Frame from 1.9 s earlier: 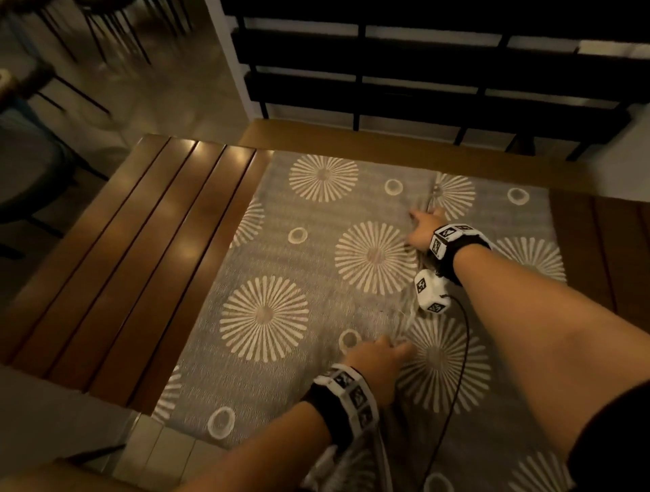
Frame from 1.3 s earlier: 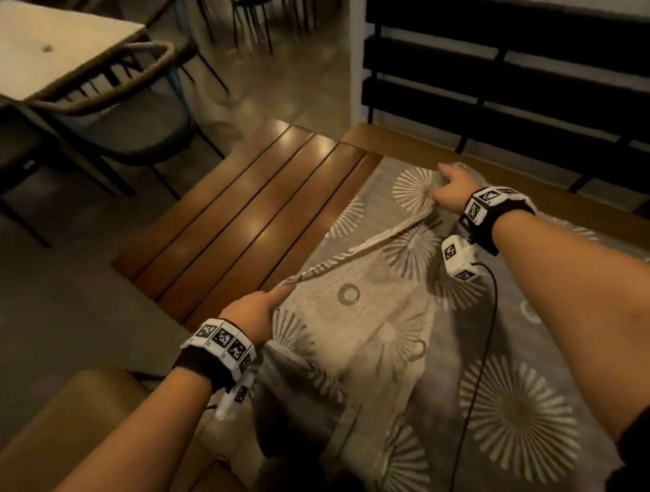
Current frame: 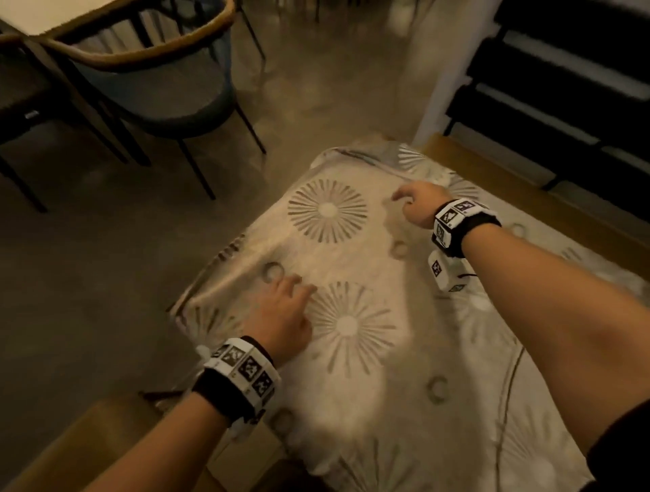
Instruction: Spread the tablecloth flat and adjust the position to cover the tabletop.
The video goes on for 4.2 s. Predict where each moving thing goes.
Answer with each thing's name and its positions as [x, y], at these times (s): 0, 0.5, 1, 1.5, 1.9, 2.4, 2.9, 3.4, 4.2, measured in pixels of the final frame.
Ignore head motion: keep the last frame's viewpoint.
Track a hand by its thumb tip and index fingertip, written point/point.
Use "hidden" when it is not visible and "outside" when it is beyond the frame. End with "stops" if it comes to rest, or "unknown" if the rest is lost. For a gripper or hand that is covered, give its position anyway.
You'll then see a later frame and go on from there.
grey sunburst-patterned tablecloth: [406, 325] [494, 366] [545, 412] [575, 443] outside outside outside [431, 299] [431, 299]
left hand: [302, 330]/[311, 300] [546, 471]/[519, 448] outside outside outside unknown
right hand: [410, 203]/[393, 197] outside/[626, 334] [639, 377]/[619, 354] outside outside outside outside unknown

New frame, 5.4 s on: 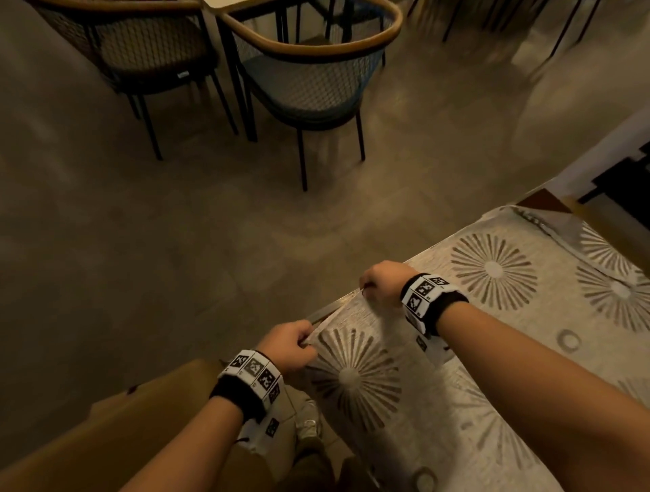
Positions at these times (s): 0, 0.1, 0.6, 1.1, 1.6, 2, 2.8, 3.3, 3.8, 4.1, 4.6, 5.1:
grey sunburst-patterned tablecloth: [498, 355] [500, 357] [501, 353] [511, 351] [525, 364] [538, 381] [540, 326] [527, 305] [514, 310] [519, 308] [527, 327] [545, 366]
left hand: [313, 347]/[312, 347] [311, 339]/[311, 345] [316, 310]/[309, 336] [332, 328]/[337, 307] [358, 325]/[351, 290] [383, 324]/[376, 281] [522, 205]/[528, 207] [505, 208]/[523, 198] [510, 211]/[503, 209] [487, 204]/[484, 199] [490, 265]/[491, 216] [485, 264]/[487, 219]
right hand: [368, 291]/[364, 293] [368, 291]/[364, 293] [361, 285]/[373, 292] [364, 298]/[356, 286] [359, 319]/[347, 285] [416, 300]/[416, 263] [581, 246]/[575, 228] [597, 197]/[586, 178] [538, 202]/[535, 186] [551, 209]/[547, 193] [570, 249]/[582, 232] [609, 287]/[631, 276]

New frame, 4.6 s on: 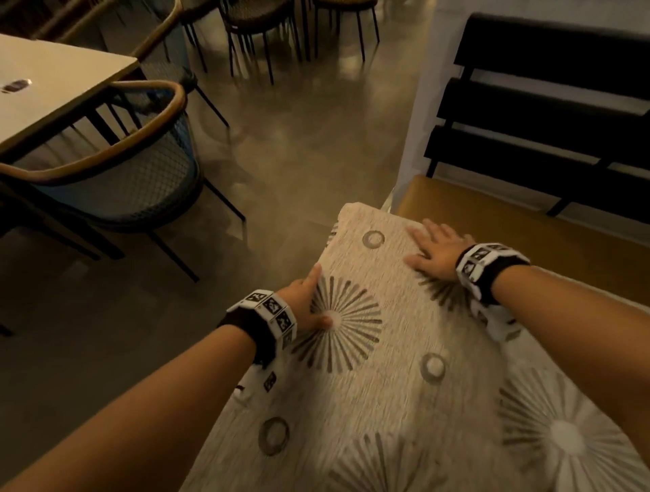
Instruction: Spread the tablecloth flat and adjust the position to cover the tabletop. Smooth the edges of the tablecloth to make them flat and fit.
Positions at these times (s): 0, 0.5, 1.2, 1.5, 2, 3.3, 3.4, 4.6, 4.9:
grey sunburst-patterned tablecloth: [406, 370] [441, 399] [459, 416] [469, 418] outside outside outside outside outside
left hand: [333, 323]/[315, 263] [333, 320]/[317, 265] [337, 317]/[315, 261] [339, 315]/[314, 260] [339, 339]/[353, 290] outside outside unknown
right hand: [402, 260]/[410, 230] [454, 282]/[470, 255] [604, 321]/[626, 311] [581, 318]/[589, 296] [572, 419]/[572, 376] outside outside unknown

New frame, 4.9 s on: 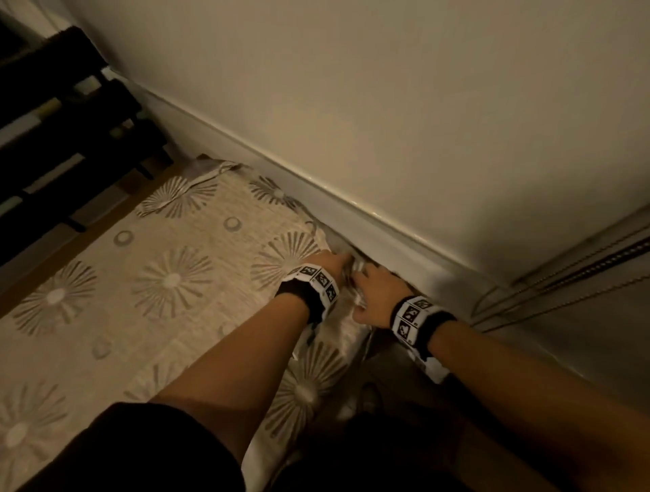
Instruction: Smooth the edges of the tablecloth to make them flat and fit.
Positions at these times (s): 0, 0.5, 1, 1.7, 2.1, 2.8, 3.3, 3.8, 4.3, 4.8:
grey sunburst-patterned tablecloth: [173, 314] [199, 291] [207, 284] [205, 286] [206, 286] [157, 325] [192, 288] [202, 251] [205, 229] [201, 258]
left hand: [346, 272]/[349, 265] [354, 240]/[353, 235] [383, 284]/[377, 268] [378, 284]/[377, 270] [377, 284]/[374, 269] [342, 278]/[335, 243] [194, 219]/[191, 208] [178, 181]/[178, 172] [172, 122]/[159, 115] [217, 192]/[204, 199]
right hand: [355, 309]/[355, 276] [403, 284]/[398, 261] [389, 270]/[377, 277] [408, 302]/[407, 303] [403, 302]/[402, 307] [406, 268]/[406, 283] [253, 168]/[249, 172] [223, 170]/[225, 172] [230, 150]/[217, 156] [195, 164]/[194, 149]

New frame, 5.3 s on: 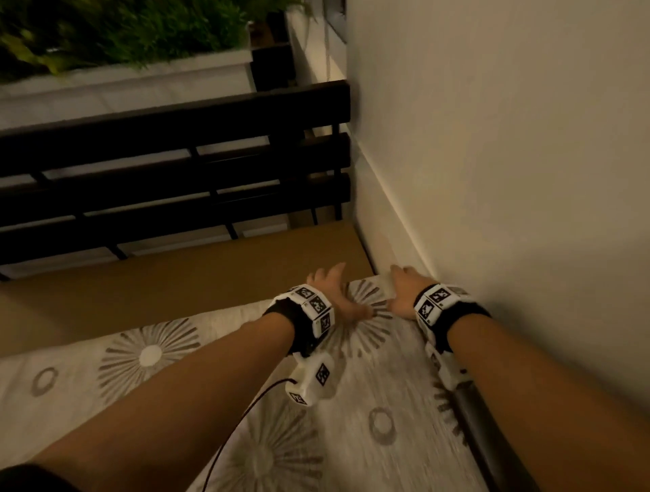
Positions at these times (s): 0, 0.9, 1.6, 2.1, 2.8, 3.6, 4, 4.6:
grey sunburst-patterned tablecloth: [274, 401] outside [59, 466] [171, 448] [237, 435] outside outside outside
left hand: [369, 313]/[343, 263] outside outside [172, 364]/[164, 320] [216, 382]/[204, 323] outside outside outside
right hand: [384, 300]/[392, 272] outside [164, 334]/[184, 315] [211, 341]/[214, 312] [326, 303]/[336, 279] outside outside outside

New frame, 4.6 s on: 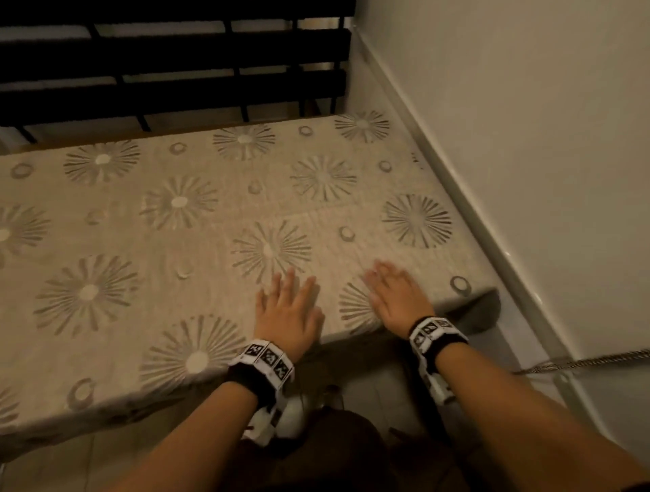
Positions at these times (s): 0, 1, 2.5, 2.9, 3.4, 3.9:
grey sunburst-patterned tablecloth: [229, 254] [93, 273] outside outside outside outside
left hand: [316, 308]/[308, 278] [136, 375]/[139, 351] outside outside outside outside
right hand: [373, 296]/[370, 276] [67, 343]/[60, 325] outside outside outside outside

